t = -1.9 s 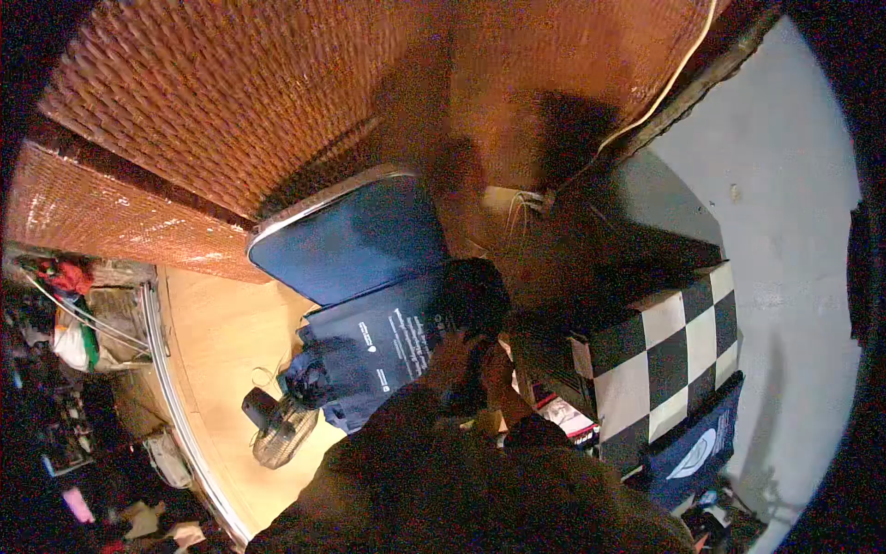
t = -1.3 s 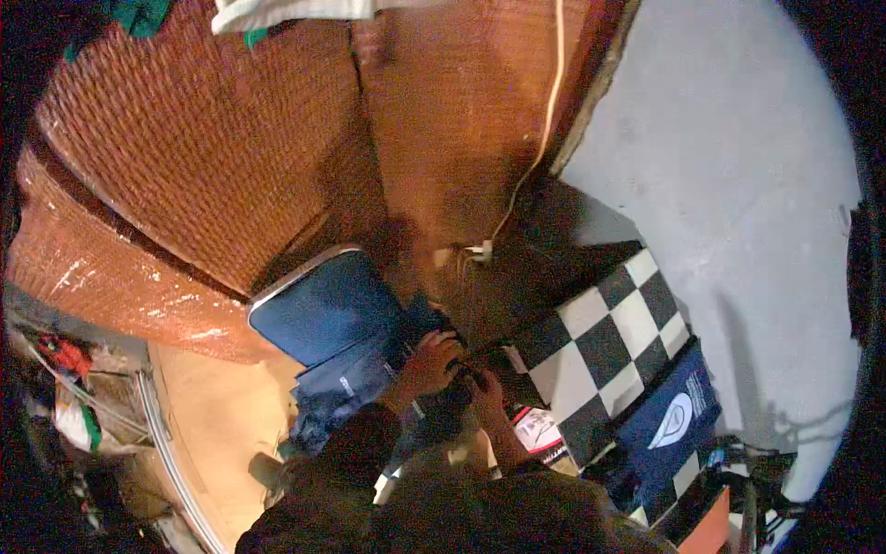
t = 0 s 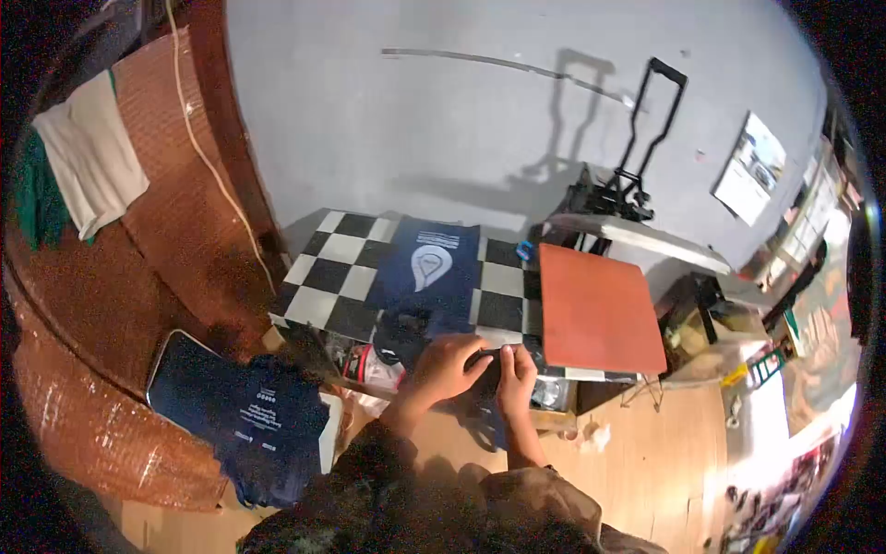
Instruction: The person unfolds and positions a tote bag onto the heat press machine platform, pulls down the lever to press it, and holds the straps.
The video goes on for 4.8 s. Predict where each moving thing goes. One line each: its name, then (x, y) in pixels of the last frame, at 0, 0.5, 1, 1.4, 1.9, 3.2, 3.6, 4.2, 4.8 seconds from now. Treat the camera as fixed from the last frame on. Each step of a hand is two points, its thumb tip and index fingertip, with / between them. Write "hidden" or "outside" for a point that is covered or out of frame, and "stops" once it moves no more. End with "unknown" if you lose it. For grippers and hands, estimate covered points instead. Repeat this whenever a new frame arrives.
navy printed tote bag: (471, 399) (541, 421) (552, 423) (559, 422) (547, 418) (517, 431) (525, 453) (538, 454) (559, 440)
left hand: (490, 360)/(483, 349) (532, 394)/(526, 378) (527, 397)/(520, 375) (498, 387)/(490, 370) (495, 366)/(493, 357) (533, 401)/(523, 388) (538, 414)/(535, 402) (537, 421)/(536, 403) (539, 421)/(537, 402)
right hand: (505, 348)/(501, 359) (591, 374)/(584, 380) (630, 380)/(621, 386) (646, 387)/(633, 398) (644, 392)/(631, 405) (590, 402)/(590, 397) (552, 414)/(556, 408) (596, 403)/(599, 402) (637, 398)/(635, 402)

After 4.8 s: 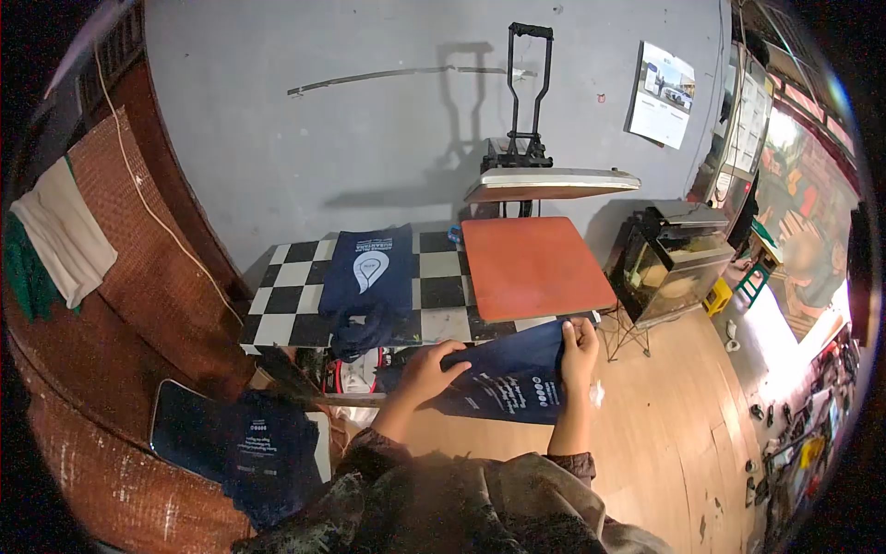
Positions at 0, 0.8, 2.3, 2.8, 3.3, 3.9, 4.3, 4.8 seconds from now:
navy printed tote bag: (496, 379) (501, 377) (483, 361) (482, 365) (522, 402) (488, 401) (483, 396) (468, 383)
left hand: (469, 364)/(462, 348) (442, 366)/(434, 350) (387, 327)/(384, 324) (386, 336)/(381, 333) (449, 347)/(445, 338) (497, 359)/(494, 351) (474, 348)/(472, 346) (418, 332)/(417, 329)
right hand: (565, 322)/(564, 326) (598, 326)/(595, 329) (599, 331)/(600, 330) (601, 329)/(601, 328) (522, 350)/(524, 345) (504, 360)/(509, 350) (507, 367)/(511, 358) (534, 369)/(537, 358)

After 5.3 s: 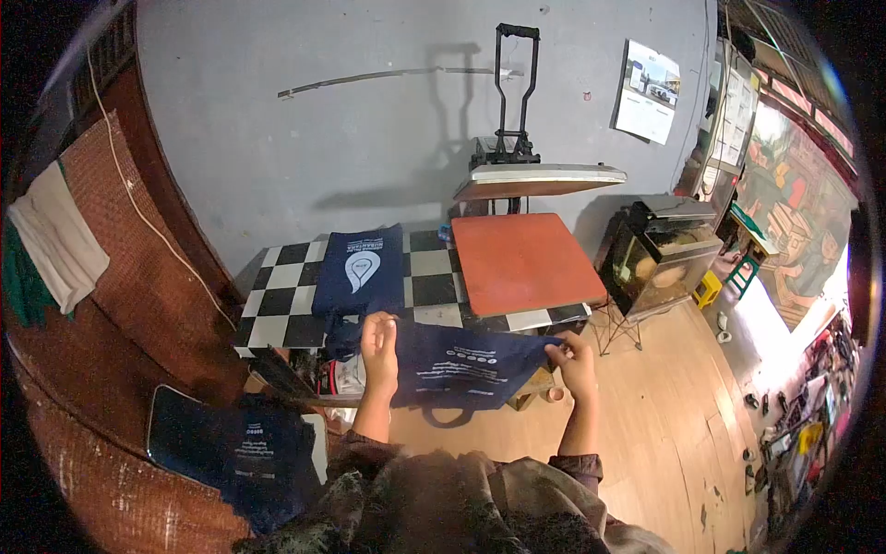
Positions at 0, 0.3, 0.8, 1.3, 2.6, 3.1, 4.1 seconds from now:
navy printed tote bag: (464, 367) (475, 370) (481, 370) (502, 373) (445, 348) (428, 340) (464, 347)
left hand: (391, 321)/(391, 319) (395, 320)/(396, 318) (398, 317)/(397, 316) (476, 332)/(469, 321) (406, 299)/(405, 296) (369, 297)/(369, 295) (364, 314)/(364, 314)
right hand: (546, 349)/(550, 345) (563, 332)/(562, 332) (561, 323)/(559, 324) (501, 337)/(504, 333) (512, 347)/(518, 337) (525, 349)/(529, 345) (576, 326)/(569, 331)

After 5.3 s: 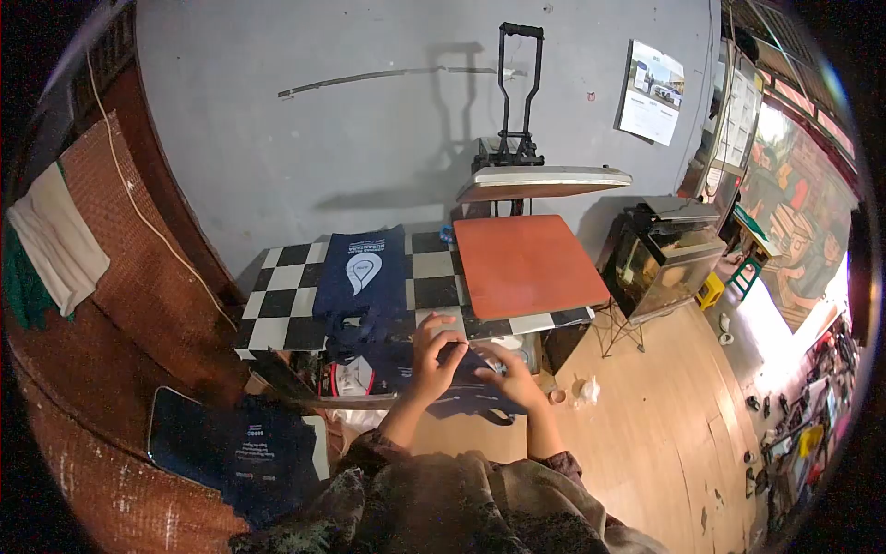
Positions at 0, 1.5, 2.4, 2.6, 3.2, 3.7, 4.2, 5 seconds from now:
navy printed tote bag: (460, 379) (414, 356) (425, 332) (437, 339) (521, 332) (560, 302) (546, 293) (541, 292)
left hand: (465, 346)/(461, 342) (368, 352)/(371, 345) (358, 318)/(359, 320) (373, 323)/(370, 322) (460, 319)/(451, 320) (508, 299)/(499, 300) (494, 273)/(487, 272) (495, 268)/(491, 259)
right hand: (481, 367)/(480, 346) (478, 351)/(476, 345) (496, 323)/(491, 326) (508, 328)/(504, 331) (580, 311)/(579, 314) (607, 283)/(608, 281) (585, 263)/(584, 258) (581, 262)/(577, 256)

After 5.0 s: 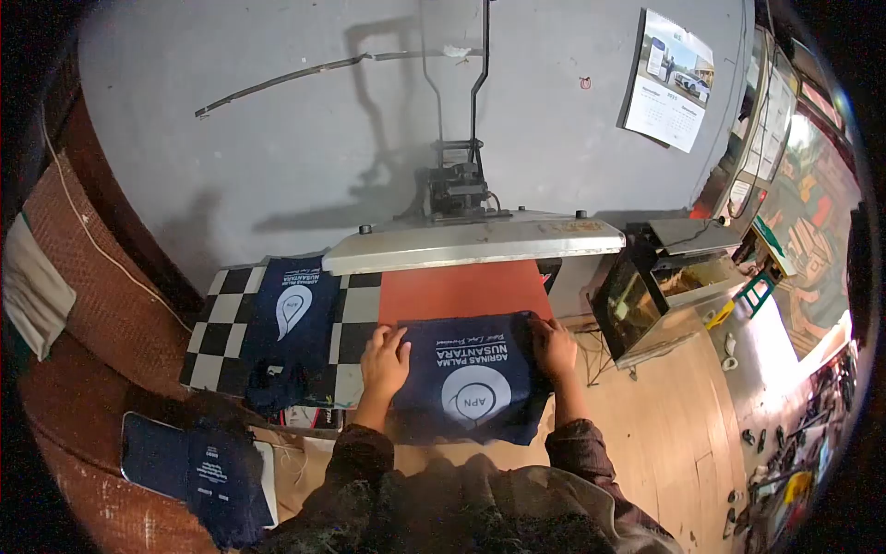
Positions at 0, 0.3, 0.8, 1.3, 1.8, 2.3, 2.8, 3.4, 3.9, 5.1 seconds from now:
navy printed tote bag: (468, 379) (470, 382) (469, 381) (470, 382) (470, 382) (469, 383) (473, 384) (471, 365) (469, 351) (469, 329)
left hand: (406, 345)/(403, 331) (410, 350)/(401, 331) (410, 350)/(401, 330) (410, 348)/(401, 330) (410, 349)/(401, 329) (390, 391)/(383, 387) (399, 401)/(388, 398) (400, 365)/(396, 362) (398, 367)/(390, 360) (403, 357)/(397, 353)
right hand: (537, 334)/(534, 324) (535, 335)/(535, 324) (538, 334)/(537, 323) (539, 333)/(538, 322) (541, 332)/(540, 321) (563, 381)/(566, 380) (547, 397)/(555, 392) (547, 355)/(551, 345) (550, 355)/(554, 350) (542, 350)/(550, 341)

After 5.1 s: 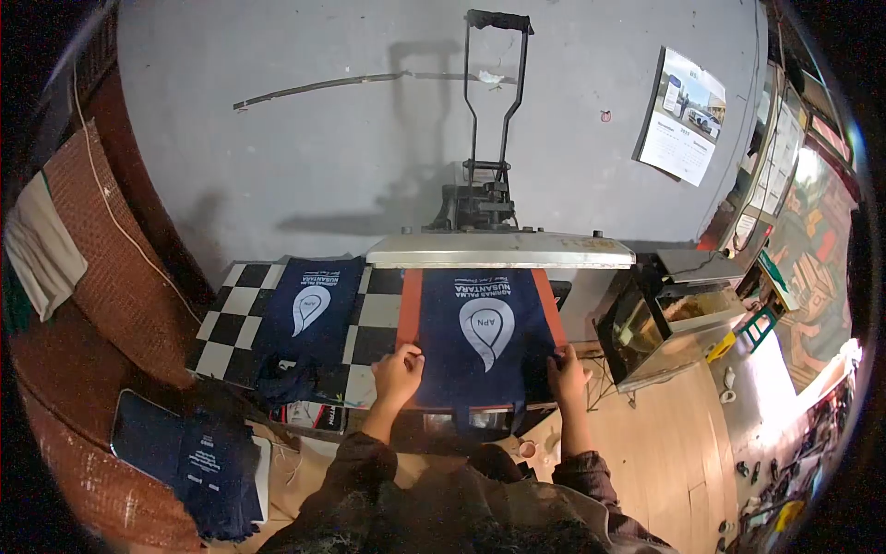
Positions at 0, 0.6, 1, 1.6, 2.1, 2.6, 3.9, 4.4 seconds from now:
left hand: (422, 359)/(416, 354) (421, 411)/(422, 401) (419, 405)/(417, 400) (418, 410)/(416, 405) (415, 409)/(414, 405) (420, 403)/(417, 397) (457, 375)/(456, 353) (437, 344)/(434, 322)
right hand: (552, 362)/(560, 354) (561, 407)/(561, 395) (560, 403)/(558, 393) (563, 404)/(562, 398) (562, 406)/(562, 400) (558, 399)/(560, 391) (520, 374)/(523, 356) (466, 353)/(465, 329)

